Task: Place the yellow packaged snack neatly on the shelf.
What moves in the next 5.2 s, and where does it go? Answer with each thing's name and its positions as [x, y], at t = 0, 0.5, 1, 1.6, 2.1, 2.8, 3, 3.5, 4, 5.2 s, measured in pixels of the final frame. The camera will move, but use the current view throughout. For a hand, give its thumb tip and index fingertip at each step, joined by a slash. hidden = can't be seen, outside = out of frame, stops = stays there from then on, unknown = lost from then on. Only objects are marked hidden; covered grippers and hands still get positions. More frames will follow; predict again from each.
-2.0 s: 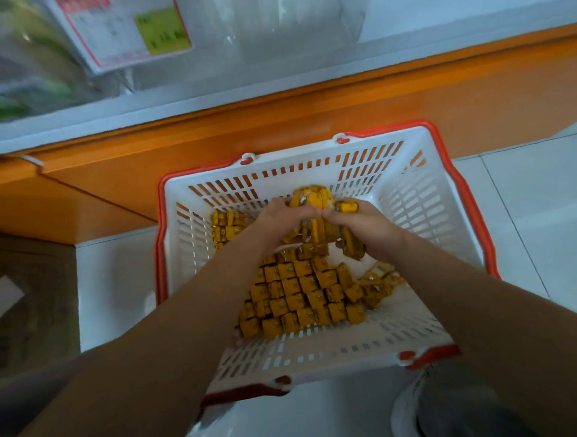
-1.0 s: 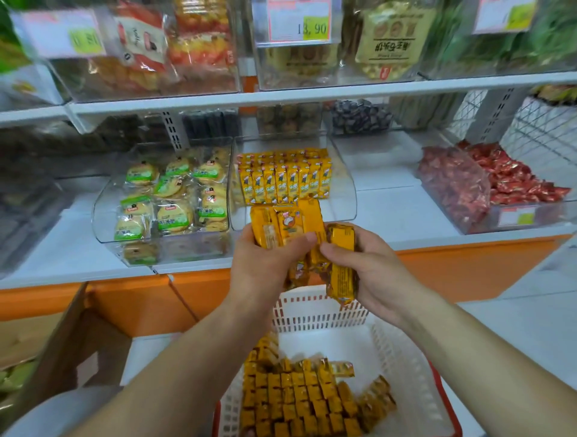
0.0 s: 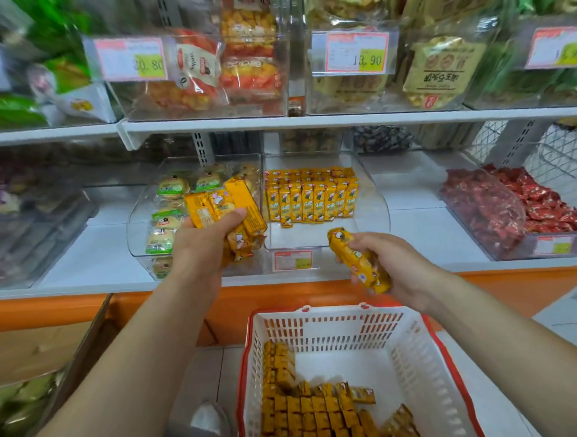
yellow snack packet: [359, 261] [278, 205] [277, 206] [272, 203] stops
yellow snack packet: [246, 207] [228, 207] [237, 209] [317, 232] [327, 238] [292, 209] [288, 212] [289, 210] [290, 210] [287, 204]
yellow snack packet: [230, 223] [207, 220] [216, 219] [297, 240] [300, 240] [230, 223] [228, 224] [234, 227] [239, 226] [335, 244]
yellow snack packet: [202, 214] [179, 207] [191, 207] [275, 221] [278, 222] [206, 210] [204, 211] [211, 213] [217, 212] [286, 219]
left hand: [246, 208]/[230, 207] [221, 205]/[205, 201] [229, 208]/[213, 202] [316, 232]/[304, 222] [318, 231]/[304, 224] [240, 209]/[230, 207] [238, 210]/[228, 208] [243, 212]/[233, 210] [250, 212]/[240, 210] [306, 213]/[307, 214]
right hand: [347, 246]/[337, 249] [279, 213]/[278, 192] [276, 207]/[283, 183] [313, 232]/[316, 195] [330, 229]/[324, 211] [289, 220]/[290, 197] [286, 218]/[284, 192] [286, 219]/[285, 187] [286, 217]/[289, 180] [330, 237]/[335, 235]

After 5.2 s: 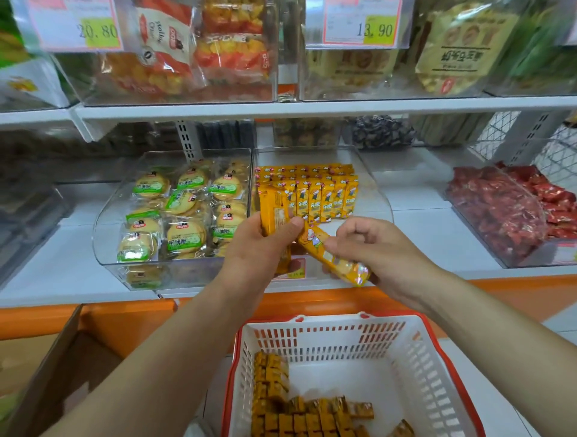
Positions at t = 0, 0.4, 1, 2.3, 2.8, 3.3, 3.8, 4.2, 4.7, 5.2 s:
yellow snack packet: [332, 255] [310, 203] [293, 208] stops
yellow snack packet: [275, 223] [238, 222] [239, 225] [303, 234] [317, 210] [305, 211] stops
left hand: [298, 217]/[299, 217] [257, 211]/[256, 214] [255, 217]/[256, 217] [307, 233]/[288, 213] [271, 220]/[254, 199] [283, 254]/[251, 228] [278, 246]/[256, 214] [313, 361]/[308, 338] [289, 388]/[276, 366] [311, 407]/[310, 381]
right hand: [326, 246]/[332, 243] [309, 199]/[317, 178] [294, 211]/[301, 193] [319, 220]/[319, 230] [318, 217]/[315, 184] [311, 209]/[302, 192] [321, 214]/[322, 198] [357, 358]/[357, 350] [334, 407]/[336, 390] [323, 403]/[326, 399]

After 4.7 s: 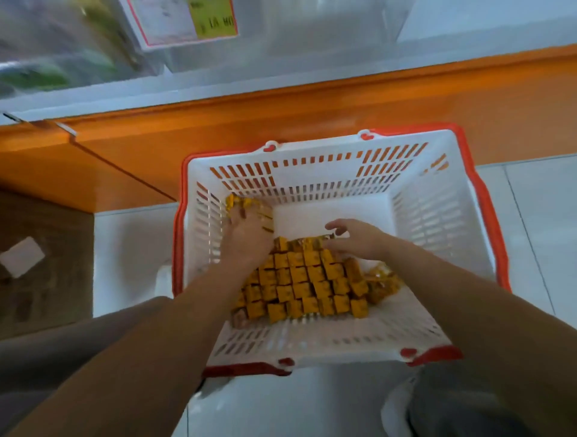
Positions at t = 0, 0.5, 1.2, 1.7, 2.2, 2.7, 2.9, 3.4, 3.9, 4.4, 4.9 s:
yellow snack packet: hidden hidden [334, 230] [332, 232] [332, 227] [341, 185] [371, 136] [545, 56] [457, 5] [451, 29] hidden
yellow snack packet: hidden hidden hidden hidden hidden [327, 221] [351, 176] [507, 148] [362, 14] outside hidden
yellow snack packet: hidden hidden [299, 222] [299, 222] [300, 222] [311, 201] [322, 161] [386, 137] [311, 116] hidden hidden
yellow snack packet: hidden hidden [294, 234] [293, 236] [293, 236] [298, 179] [286, 124] hidden outside hidden hidden
left hand: [267, 229]/[253, 209] [295, 245]/[294, 222] [304, 247]/[291, 227] [294, 250]/[287, 228] [291, 251]/[287, 228] [318, 197]/[317, 194] [341, 142]/[343, 150] unknown
right hand: [320, 245]/[324, 228] [307, 241]/[313, 237] [336, 232]/[335, 217] [333, 237]/[333, 213] [330, 231]/[332, 204] [335, 185]/[337, 161] [365, 87]/[372, 106] unknown

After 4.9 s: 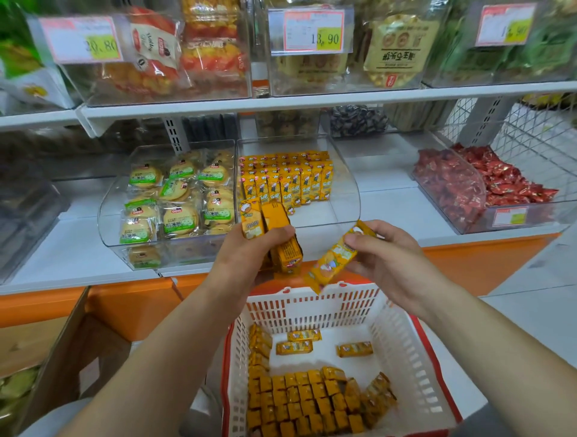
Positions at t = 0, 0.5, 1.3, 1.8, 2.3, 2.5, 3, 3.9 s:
yellow snack packet: [339, 257] [313, 246] [308, 191] [299, 197] stops
yellow snack packet: [282, 237] [287, 231] [264, 211] [257, 215] [263, 219] [280, 223] [315, 223] [310, 192]
yellow snack packet: hidden hidden hidden hidden hidden hidden [293, 234] [267, 223]
yellow snack packet: [252, 223] [257, 220] [232, 200] [228, 203] [235, 208] [254, 214] [270, 220] [242, 207]
left hand: [290, 227]/[283, 223] [296, 222]/[289, 215] [271, 206]/[260, 198] [264, 208]/[252, 202] [270, 212]/[257, 207] [290, 216]/[284, 213] [302, 231]/[295, 217] [272, 216]/[265, 207]
right hand: [344, 241]/[350, 231] [310, 259]/[318, 229] [314, 188]/[307, 170] [301, 190]/[298, 179] [301, 189]/[302, 178] [284, 241]/[280, 206] [318, 237]/[312, 216] [310, 188]/[310, 177]

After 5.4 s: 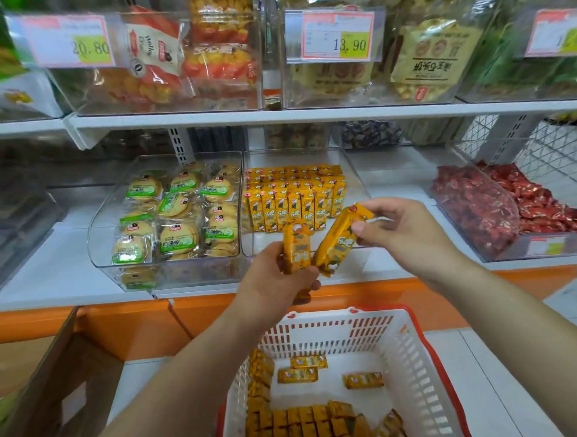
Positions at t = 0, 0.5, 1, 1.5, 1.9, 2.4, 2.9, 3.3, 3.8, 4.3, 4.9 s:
yellow snack packet: [341, 239] [342, 201] [339, 209] stops
yellow snack packet: [297, 257] [285, 249] [293, 255] [318, 250] [333, 237] [350, 199] [331, 196] [330, 210] stops
yellow snack packet: [363, 380] [363, 380] [363, 380] [363, 380] [363, 380] [363, 380] [363, 380] [363, 380] [363, 380] [363, 380] [354, 394]
left hand: [315, 266]/[308, 252] [299, 249]/[296, 238] [306, 251]/[296, 235] [332, 246]/[312, 226] [353, 236]/[359, 220] [326, 205]/[321, 180] [315, 203]/[312, 189] [315, 203]/[314, 188] [320, 275]/[319, 266] [310, 386]/[304, 375] [306, 380]/[304, 371]
right hand: [350, 226]/[349, 210] [342, 192]/[339, 183] [346, 189]/[345, 177] [337, 266]/[342, 254] [356, 224]/[348, 197] [362, 193]/[358, 179] [331, 190]/[326, 175] [329, 202]/[328, 190] [366, 270]/[365, 258] [352, 381]/[357, 376] [342, 386]/[344, 383]

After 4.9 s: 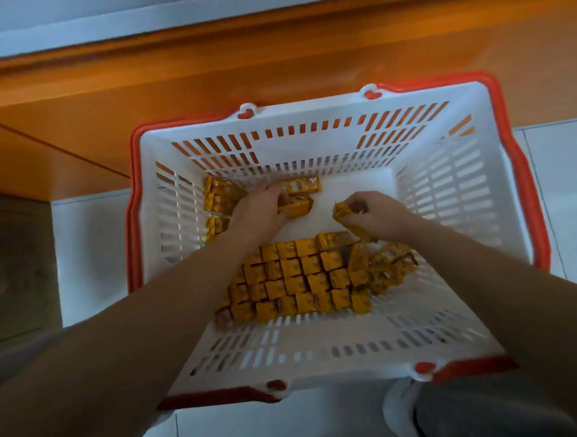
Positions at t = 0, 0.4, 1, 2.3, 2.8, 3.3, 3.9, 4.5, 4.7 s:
yellow snack packet: [353, 222] [343, 231] [342, 221] hidden hidden hidden hidden outside outside
left hand: [289, 209]/[285, 199] [300, 210]/[291, 176] [313, 211]/[293, 190] unknown
right hand: [337, 214]/[341, 209] [334, 250]/[336, 231] [328, 241]/[340, 237] unknown

